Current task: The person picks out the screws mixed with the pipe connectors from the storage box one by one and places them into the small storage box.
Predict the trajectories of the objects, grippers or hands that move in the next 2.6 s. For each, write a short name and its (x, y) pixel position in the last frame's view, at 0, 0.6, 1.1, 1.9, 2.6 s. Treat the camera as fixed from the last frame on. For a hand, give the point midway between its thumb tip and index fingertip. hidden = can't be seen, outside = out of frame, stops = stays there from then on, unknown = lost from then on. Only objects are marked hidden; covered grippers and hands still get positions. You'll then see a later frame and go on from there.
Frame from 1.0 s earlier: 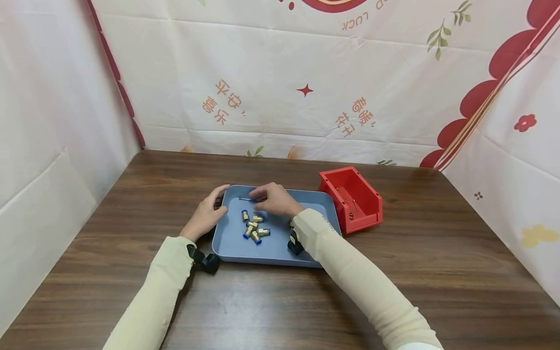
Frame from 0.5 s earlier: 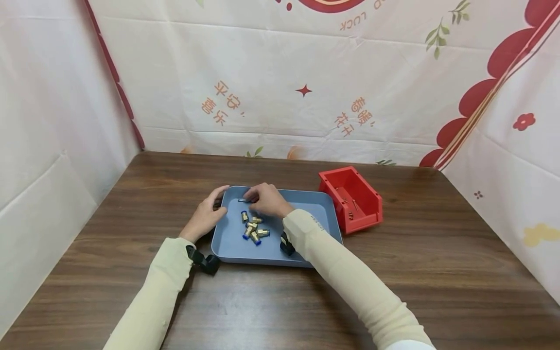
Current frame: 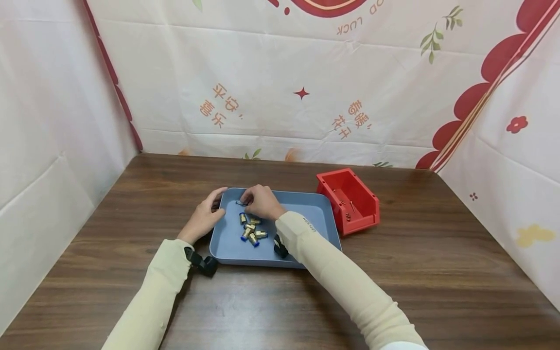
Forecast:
thin dark metal screw: (242, 204) (240, 209) (241, 212) (242, 211) (297, 188)
right hand: (252, 206) (253, 208) (254, 213) (255, 213) (305, 191)

